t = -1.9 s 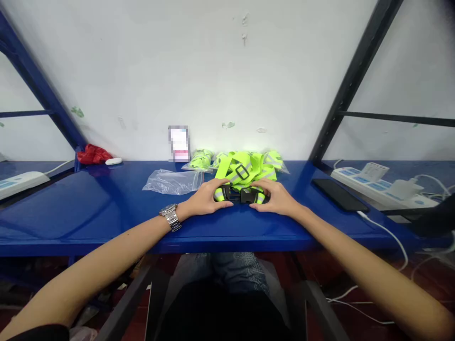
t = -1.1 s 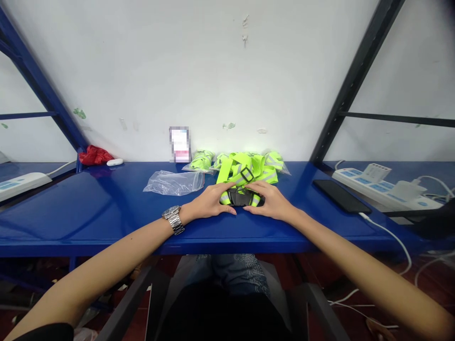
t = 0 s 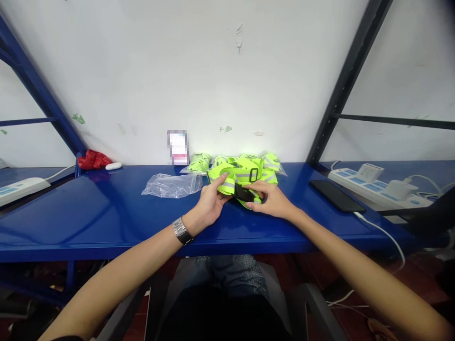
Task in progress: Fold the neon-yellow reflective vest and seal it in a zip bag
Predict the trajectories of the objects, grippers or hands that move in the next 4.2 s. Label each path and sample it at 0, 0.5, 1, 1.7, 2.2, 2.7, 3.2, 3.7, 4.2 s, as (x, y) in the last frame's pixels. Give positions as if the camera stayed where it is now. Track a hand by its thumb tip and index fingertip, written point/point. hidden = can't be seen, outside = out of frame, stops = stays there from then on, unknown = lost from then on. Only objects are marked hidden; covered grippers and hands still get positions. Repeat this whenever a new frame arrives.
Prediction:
neon-yellow reflective vest: (243, 179) (243, 180) (245, 178) (243, 172) (239, 170) (243, 180) (242, 181) (245, 183) (248, 182)
left hand: (228, 176)/(229, 174) (227, 195)/(221, 190) (246, 210)/(241, 197) (234, 196)/(229, 195) (232, 190)/(237, 184) (236, 202)/(236, 203) (229, 204)/(235, 202) (236, 208)/(230, 197) (231, 200)/(238, 194)
right hand: (246, 204)/(242, 188) (243, 213)/(238, 197) (242, 212)/(247, 212) (237, 188)/(228, 194) (248, 168)/(230, 174) unknown

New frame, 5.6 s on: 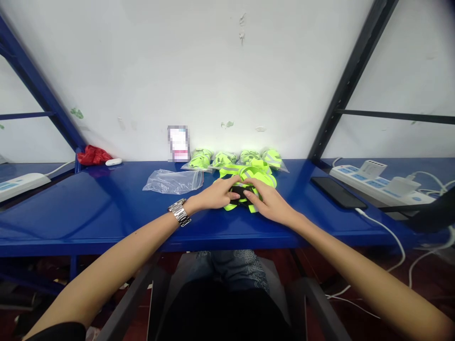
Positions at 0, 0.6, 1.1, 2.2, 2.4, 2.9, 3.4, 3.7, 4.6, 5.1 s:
neon-yellow reflective vest: (247, 183) (245, 188) (247, 182) (247, 188) (247, 185) (247, 181) (242, 189) (240, 190) (237, 182) (239, 198)
left hand: (239, 195)/(243, 188) (246, 189)/(242, 193) (249, 213)/(250, 197) (250, 197)/(248, 189) (251, 211)/(248, 190) (247, 202)/(240, 194) (251, 189)/(230, 193) (248, 180)/(232, 191) (247, 199)/(245, 187) (250, 194)/(229, 200)
right hand: (246, 193)/(241, 184) (246, 188)/(245, 193) (248, 187)/(244, 189) (247, 195)/(249, 189) (246, 193)/(248, 191) (248, 202)/(247, 188) (249, 196)/(251, 199) (243, 189)/(257, 198) (248, 204)/(247, 190) (246, 193)/(258, 196)

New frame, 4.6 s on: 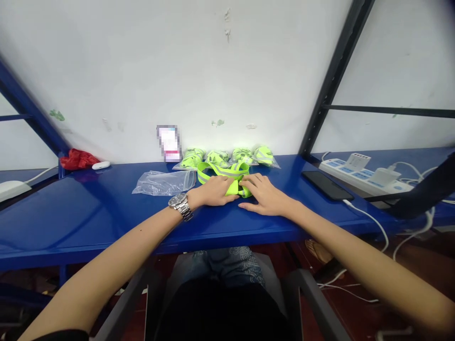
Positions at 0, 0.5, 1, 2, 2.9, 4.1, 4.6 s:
neon-yellow reflective vest: (229, 181) (230, 196) (237, 193) (224, 188) (224, 187) (230, 174) (232, 175)
left hand: (239, 197)/(236, 185) (241, 192)/(221, 199) (241, 208)/(234, 186) (233, 177)/(216, 181) (224, 169)/(216, 179) (231, 155)/(226, 156) (238, 158)/(232, 162)
right hand: (240, 202)/(239, 188) (237, 191)/(249, 193) (230, 187)/(247, 188) (228, 182)/(239, 183) (227, 195)/(231, 186) (225, 173)/(226, 171) (240, 170)/(242, 166)

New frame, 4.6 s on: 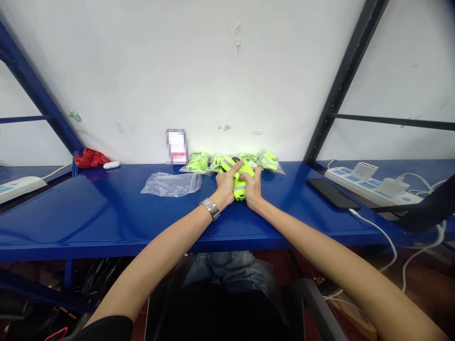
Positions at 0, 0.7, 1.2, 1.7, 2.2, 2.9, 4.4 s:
neon-yellow reflective vest: (238, 179) (235, 174) (235, 175) (240, 175) (241, 172) (243, 171) (229, 176)
clear zip bag: (171, 185) (171, 185) (171, 185) (171, 185) (171, 185) (171, 185) (184, 181)
left hand: (245, 162)/(239, 166) (241, 161)/(235, 164) (239, 163)/(234, 163) (241, 161)/(240, 159) (243, 163)/(247, 161) (242, 164)/(242, 163) (211, 191)/(212, 162)
right hand: (246, 174)/(248, 171) (249, 162)/(243, 167) (228, 178)/(231, 165) (232, 181)/(235, 167) (235, 181)/(239, 167) (236, 179)/(243, 163) (229, 179)/(232, 163)

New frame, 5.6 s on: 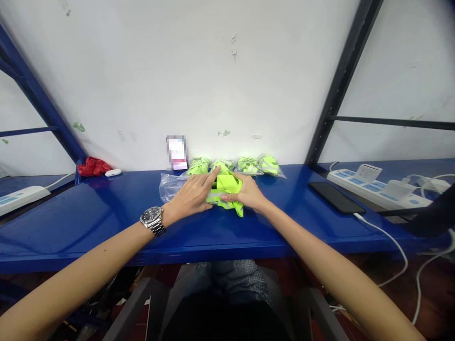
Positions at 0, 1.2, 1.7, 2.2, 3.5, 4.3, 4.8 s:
neon-yellow reflective vest: (225, 189) (231, 201) (229, 198) (228, 204) (220, 196) (208, 202) (207, 202)
clear zip bag: (179, 188) (189, 201) (189, 190) (191, 197) (197, 192) (189, 196) (191, 196)
left hand: (212, 199)/(218, 168) (225, 202)/(255, 189) (213, 208)/(224, 181) (221, 210)/(235, 176) (216, 198)/(212, 204) (209, 204)/(201, 214) (205, 202)/(199, 211)
right hand: (221, 198)/(226, 174) (222, 203)/(215, 193) (221, 204)/(225, 202) (220, 209)/(215, 197) (223, 213)/(218, 199) (221, 205)/(218, 207) (213, 203)/(217, 207)

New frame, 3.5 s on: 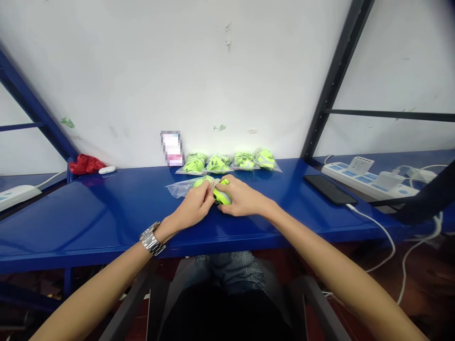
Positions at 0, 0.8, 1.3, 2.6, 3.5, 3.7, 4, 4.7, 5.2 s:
neon-yellow reflective vest: (216, 191) (204, 198) (203, 197) (211, 201) (216, 193) (216, 192) (213, 191) (216, 192) (205, 189)
clear zip bag: (192, 188) (184, 191) (187, 191) (203, 188) (210, 187) (208, 188) (207, 188) (214, 191) (205, 190)
left hand: (213, 193)/(208, 199) (205, 200)/(198, 209) (202, 197)/(196, 207) (203, 200)/(192, 207) (212, 191)/(204, 200) (213, 190)/(205, 200) (218, 197)/(210, 207) (210, 184)/(202, 196) (217, 200)/(210, 210)
right hand: (219, 208)/(214, 194) (218, 200)/(215, 202) (210, 199)/(214, 202) (210, 197)/(213, 190) (222, 199)/(219, 183) (220, 215)/(217, 179) (222, 195)/(221, 188) (217, 192)/(229, 189) (214, 192)/(217, 194)

